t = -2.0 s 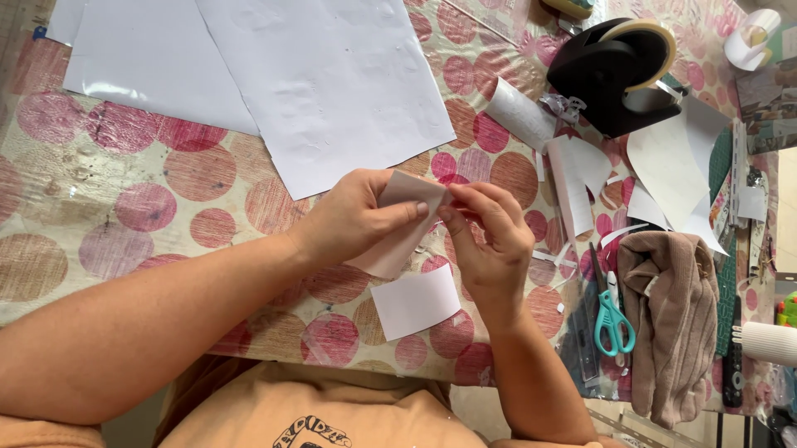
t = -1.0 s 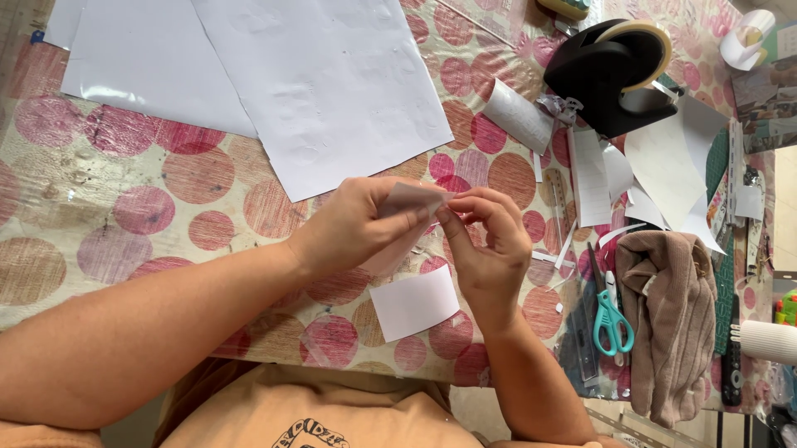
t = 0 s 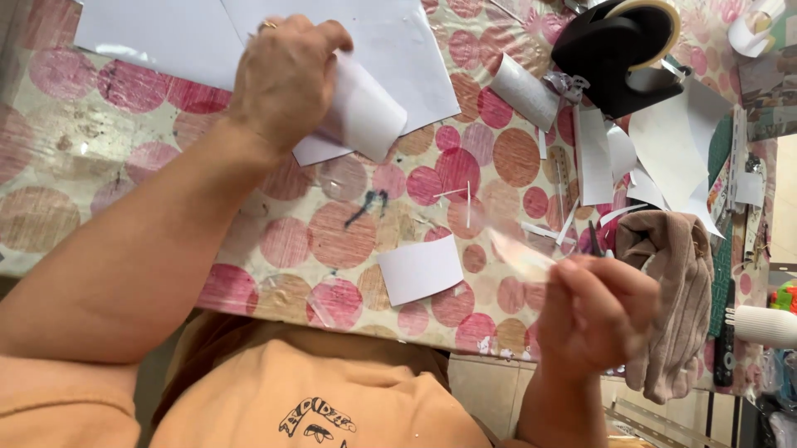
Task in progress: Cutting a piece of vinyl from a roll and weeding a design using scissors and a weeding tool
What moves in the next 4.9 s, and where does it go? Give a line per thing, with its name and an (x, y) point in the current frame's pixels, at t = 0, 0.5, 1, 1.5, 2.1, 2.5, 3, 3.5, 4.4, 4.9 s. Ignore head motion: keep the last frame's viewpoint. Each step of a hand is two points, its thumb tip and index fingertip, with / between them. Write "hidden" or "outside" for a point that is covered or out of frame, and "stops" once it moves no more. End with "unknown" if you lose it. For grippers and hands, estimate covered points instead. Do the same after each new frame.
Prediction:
clear adhesive film: (517, 253) (516, 256) (445, 273) (430, 267) (428, 267) hidden hidden hidden hidden hidden
small white rectangular sticker: (421, 270) (421, 270) (421, 270) (421, 270) (422, 267) (448, 266) (470, 280) (476, 255) (466, 250) (460, 253)
clear plastic ruler: (565, 224) (565, 224) (565, 224) (565, 224) (565, 224) (565, 224) (565, 224) (563, 243) (543, 249) (475, 267)
left hand: (328, 55)/(345, 43) (454, 271)/(453, 259) (401, 293)/(401, 274) (403, 284)/(406, 274) (406, 291)/(411, 270) (419, 293)/(449, 278) (410, 264)/(417, 254) (438, 281)/(456, 280) (426, 292)/(441, 284) (434, 319)/(446, 282)
right hand: (556, 261)/(569, 269) (555, 286)/(567, 286) (483, 276)/(488, 271) (468, 264)/(470, 262) (463, 262)/(472, 249) (529, 281)/(551, 251) (512, 280)/(539, 243) (563, 230)/(572, 219) (533, 278)/(549, 250) (481, 285)/(475, 262)

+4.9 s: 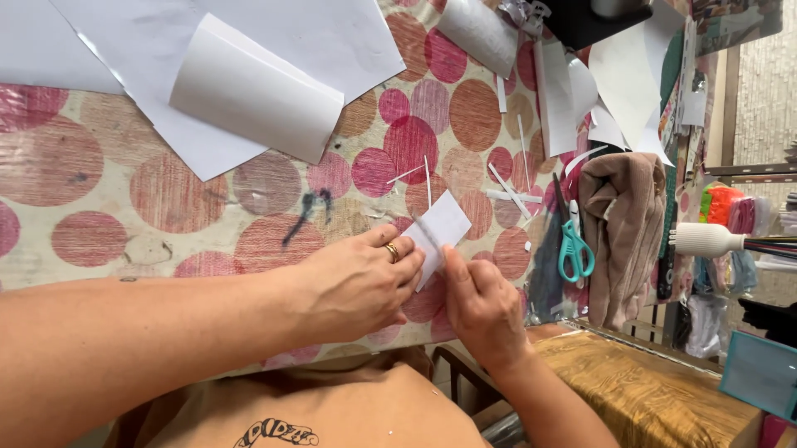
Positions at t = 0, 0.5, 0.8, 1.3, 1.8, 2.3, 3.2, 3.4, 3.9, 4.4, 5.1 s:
clear plastic ruler: (448, 255) (463, 243) (471, 227) (457, 236) (445, 253) (467, 228) (420, 279) (414, 279) (411, 282) (424, 270) (476, 228)
left hand: (412, 323)/(418, 277) (409, 323)/(415, 276) (410, 325)/(413, 277) (405, 335)/(411, 292) (393, 355)/(385, 344) (389, 353)/(374, 345) (388, 358)/(379, 351) (386, 357)/(377, 349) (387, 357)/(377, 349) (385, 357)/(373, 349) (385, 351)/(373, 342)
right hand: (456, 273)/(447, 250) (466, 252)/(457, 234) (474, 239)/(466, 218) (461, 248)/(453, 230) (448, 256)/(446, 245) (465, 238)/(475, 199) (421, 283)/(427, 247) (416, 284)/(419, 249) (415, 285)/(413, 251) (427, 273)/(433, 240) (467, 218)/(468, 190)

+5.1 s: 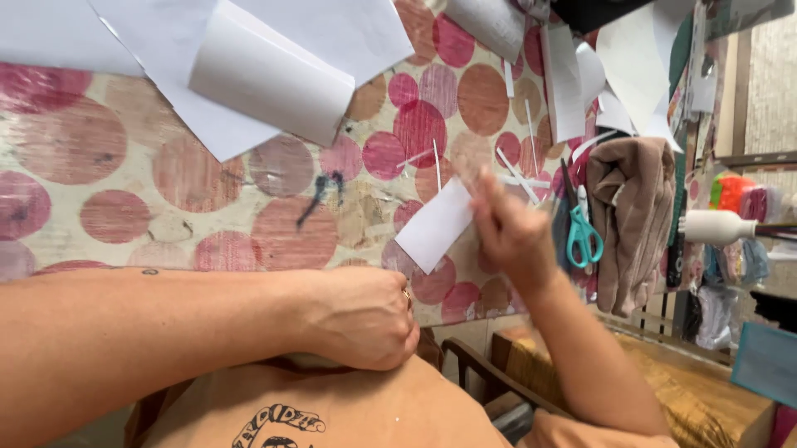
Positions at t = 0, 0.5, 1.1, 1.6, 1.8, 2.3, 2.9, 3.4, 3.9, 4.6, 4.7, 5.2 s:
clear plastic ruler: (489, 205) (540, 191) (542, 201) stops
left hand: (399, 332)/(387, 323) (395, 331)/(384, 324) (398, 293)/(408, 282) (402, 293)/(410, 282) (399, 295)/(410, 283) (401, 295)/(412, 282) stops
right hand: (478, 201)/(478, 174) (528, 182)/(545, 147) (465, 209)/(471, 175) (458, 199)/(465, 160) (458, 198)/(460, 162) (455, 197)/(452, 169) (461, 195)/(461, 152) (460, 196)/(461, 157) (464, 229)/(476, 200) (465, 228)/(487, 193) stops

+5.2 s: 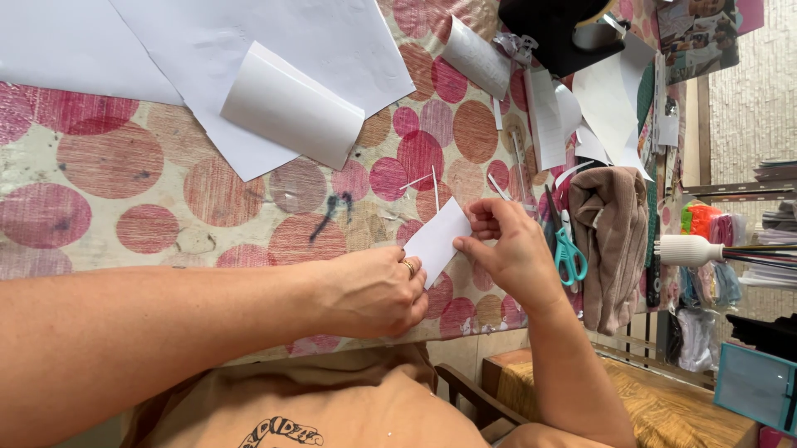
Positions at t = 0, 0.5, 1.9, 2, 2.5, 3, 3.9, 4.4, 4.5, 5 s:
small white rectangular sticker: (435, 243) (436, 243) (435, 240) (434, 239) (434, 239) (436, 238) (486, 218) (600, 198) (556, 201) (446, 260)
left hand: (394, 307)/(411, 292) (400, 273)/(403, 266) (400, 264)/(407, 257) (400, 264)/(405, 257) (397, 263)/(407, 254) (401, 261)/(406, 256) (420, 240)/(459, 196) (423, 233)/(446, 189) (436, 236)/(442, 183) (452, 213)/(456, 196)
right hand: (460, 245)/(474, 211) (433, 293)/(433, 272) (427, 291)/(424, 278) (432, 291)/(428, 278) (428, 288)/(431, 276) (435, 285)/(434, 273) (527, 245)/(520, 241) (670, 208)/(658, 214) (622, 209)/(610, 214) (514, 243)/(500, 239)

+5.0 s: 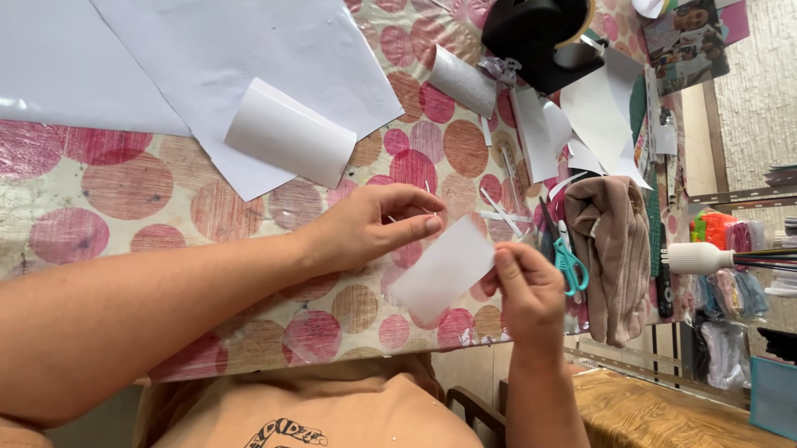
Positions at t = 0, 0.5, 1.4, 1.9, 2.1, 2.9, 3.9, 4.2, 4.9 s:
small white rectangular sticker: (442, 270) (418, 274) (414, 283) (412, 285) (406, 285) (447, 243) (432, 213) (457, 220) (455, 250)
small white backing paper: hidden hidden hidden hidden hidden hidden (458, 258) (479, 252) (502, 249)
left hand: (441, 222)/(446, 207) (429, 231)/(432, 238) (433, 244)/(437, 251) (435, 243)/(440, 251) (442, 241)/(441, 252) (440, 248)/(444, 249) (442, 251)/(447, 254) (436, 239)/(439, 244) (429, 233)/(431, 238)
right hand: (506, 251)/(493, 248) (464, 247)/(469, 229) (441, 250)/(446, 249) (441, 251)/(444, 252) (442, 252)/(451, 244) (443, 263)/(456, 259) (480, 255)/(475, 256) (510, 254)/(505, 255) (542, 259)/(538, 260)

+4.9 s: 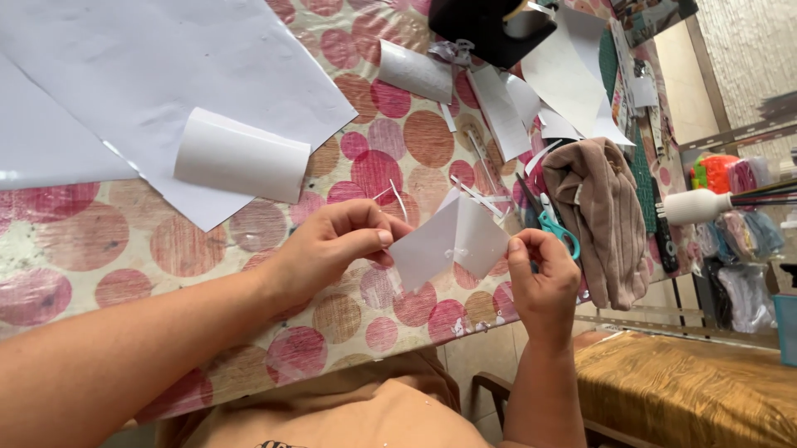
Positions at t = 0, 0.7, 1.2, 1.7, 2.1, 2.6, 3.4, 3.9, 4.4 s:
small white rectangular sticker: (426, 246) (416, 235) (405, 284) (402, 294) (407, 284) (425, 305) (407, 297) (391, 295) (387, 293)
small white backing paper: (479, 236) (506, 231) (589, 231) (525, 162) stops
left hand: (391, 236)/(395, 241) (375, 227)/(375, 232) (381, 263)/(377, 270) (376, 265)/(383, 271) (367, 243)/(387, 243) (384, 261)/(424, 229) (384, 247)/(389, 255) stops
right hand: (519, 240)/(516, 241) (559, 247)/(555, 250) (615, 256)/(616, 255) (478, 227)/(471, 207) (466, 279)/(456, 249) (472, 303)/(470, 267) (409, 249)/(405, 234) (401, 251)/(398, 244) (400, 249)/(398, 250)

